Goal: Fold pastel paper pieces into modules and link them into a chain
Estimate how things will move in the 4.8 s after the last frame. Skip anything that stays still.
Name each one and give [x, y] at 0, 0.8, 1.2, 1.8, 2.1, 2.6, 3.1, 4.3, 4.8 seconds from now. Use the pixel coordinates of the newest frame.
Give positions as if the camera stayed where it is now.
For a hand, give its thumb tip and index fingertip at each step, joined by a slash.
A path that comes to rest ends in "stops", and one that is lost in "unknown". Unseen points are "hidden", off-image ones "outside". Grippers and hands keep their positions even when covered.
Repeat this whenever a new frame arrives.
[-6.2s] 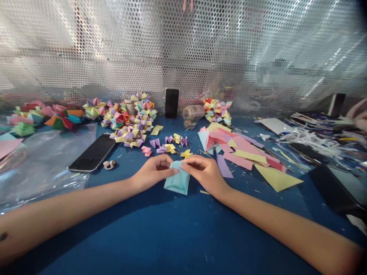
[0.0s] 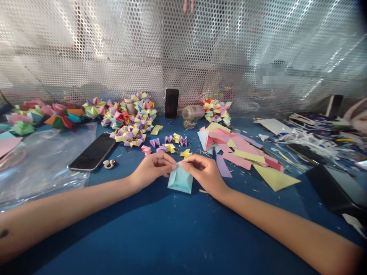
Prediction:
light blue folded paper: [181, 178] [179, 176] [180, 174] [181, 175] [179, 176] [173, 166] [178, 174] [178, 183] [176, 183]
left hand: [180, 168]/[175, 166] [176, 165]/[174, 164] [177, 168]/[175, 159] [178, 168]/[175, 160] [175, 164]/[167, 162] [173, 160]/[161, 158] [177, 167]/[170, 160] [178, 168]/[177, 167] [177, 167]/[177, 167]
right hand: [182, 163]/[182, 165] [181, 165]/[179, 162] [181, 164]/[183, 159] [181, 167]/[184, 160] [181, 164]/[182, 159] [177, 172]/[184, 151] [184, 161]/[183, 153] [180, 166]/[180, 165] [179, 170]/[180, 167]

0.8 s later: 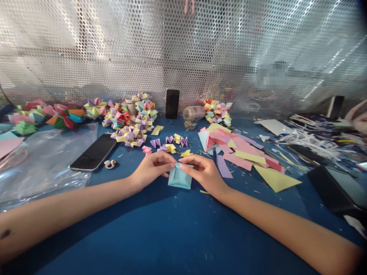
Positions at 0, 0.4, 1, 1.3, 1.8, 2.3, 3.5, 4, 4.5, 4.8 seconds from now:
light blue folded paper: [180, 176] [181, 175] [182, 176] [180, 176] [174, 166] [179, 174] [178, 183] [177, 183] [177, 184] [179, 178]
left hand: [177, 165]/[175, 164] [177, 169]/[176, 160] [179, 169]/[175, 160] [176, 165]/[168, 163] [174, 161]/[162, 158] [178, 167]/[171, 161] [179, 168]/[178, 168] [178, 168]/[178, 167] [178, 166]/[178, 169] [178, 162]/[178, 165]
right hand: [182, 166]/[180, 163] [182, 165]/[184, 159] [181, 167]/[184, 161] [181, 164]/[182, 160] [178, 172]/[185, 151] [185, 162]/[184, 153] [181, 167]/[181, 165] [180, 170]/[181, 168] [180, 170]/[180, 167] [183, 166]/[182, 166]

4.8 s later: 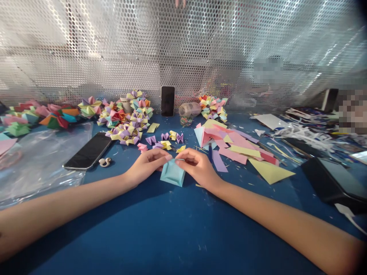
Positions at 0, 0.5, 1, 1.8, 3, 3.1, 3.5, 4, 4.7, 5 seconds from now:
light blue folded paper: [173, 173] [176, 170] [176, 165] [178, 171] [180, 164] [180, 164] [180, 165] [172, 170] stops
left hand: [172, 157]/[172, 160] [172, 163]/[173, 159] [172, 160]/[166, 158] [175, 162]/[170, 159] [175, 168]/[178, 163] [175, 168]/[178, 163] [175, 164]/[175, 163] [173, 160]/[170, 164] stops
right hand: [177, 161]/[177, 160] [180, 156]/[177, 161] [181, 155]/[179, 153] [178, 160]/[179, 152] [174, 164]/[177, 166] [175, 163]/[178, 166] [192, 144]/[183, 148] [174, 163]/[174, 157] [178, 159]/[179, 155] [177, 164]/[175, 155]

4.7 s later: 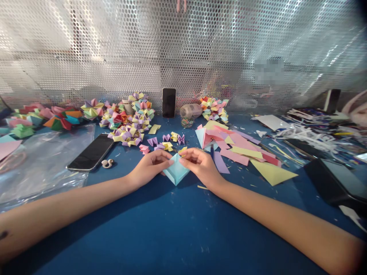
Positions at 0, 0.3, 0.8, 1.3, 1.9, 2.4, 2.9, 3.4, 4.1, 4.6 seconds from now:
light blue folded paper: [176, 170] [175, 171] [175, 168] [169, 173] [175, 181] [172, 185] [172, 189] [178, 190] [174, 192] [174, 191]
left hand: [175, 161]/[174, 162] [175, 161]/[172, 159] [173, 158]/[172, 160] [172, 158]/[175, 160] [173, 170]/[181, 163] [162, 224]/[175, 184] [158, 219]/[175, 201] [160, 230]/[180, 204] [158, 225]/[172, 205] [158, 222]/[175, 207]
right hand: [180, 160]/[180, 156] [178, 165]/[177, 157] [181, 159]/[183, 158] [183, 178]/[174, 172] [185, 181]/[184, 179] [185, 195]/[177, 194] [188, 200]/[181, 205] [184, 209]/[179, 204] [185, 204]/[180, 201] [184, 205]/[183, 204]

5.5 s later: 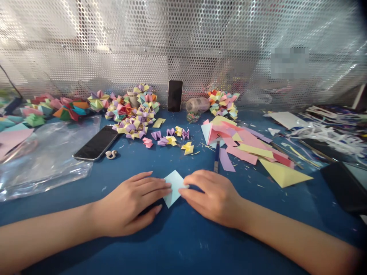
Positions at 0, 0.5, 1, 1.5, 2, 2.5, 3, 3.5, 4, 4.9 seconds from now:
left hand: [156, 207]/[173, 194] [157, 207]/[173, 190] [154, 215]/[173, 206] [153, 218]/[170, 207] [153, 220]/[173, 204] [155, 231]/[172, 203] [154, 227]/[171, 200] [155, 228]/[171, 206] stops
right hand: [187, 190]/[182, 191] [189, 209]/[182, 205] [186, 204]/[181, 205] [175, 192]/[177, 193] [174, 190]/[177, 180] [188, 179]/[177, 176] [185, 189]/[177, 188] [184, 193]/[180, 194] [179, 196]/[177, 197] [182, 193]/[178, 197]

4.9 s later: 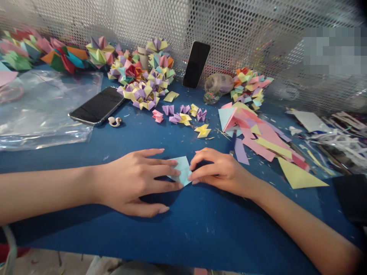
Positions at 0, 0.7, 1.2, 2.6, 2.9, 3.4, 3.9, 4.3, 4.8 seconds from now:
light blue folded paper: [181, 171] [178, 170] [181, 172] [178, 174] [179, 174] [179, 171] [182, 173] [180, 178] [182, 181]
right hand: [197, 179]/[191, 182] [184, 173]/[187, 174] [181, 168]/[186, 145] [184, 178]/[185, 177] [180, 177]/[183, 174] [179, 172]/[188, 168] [196, 164]/[181, 154] [194, 172]/[183, 173] [200, 183]/[191, 186]

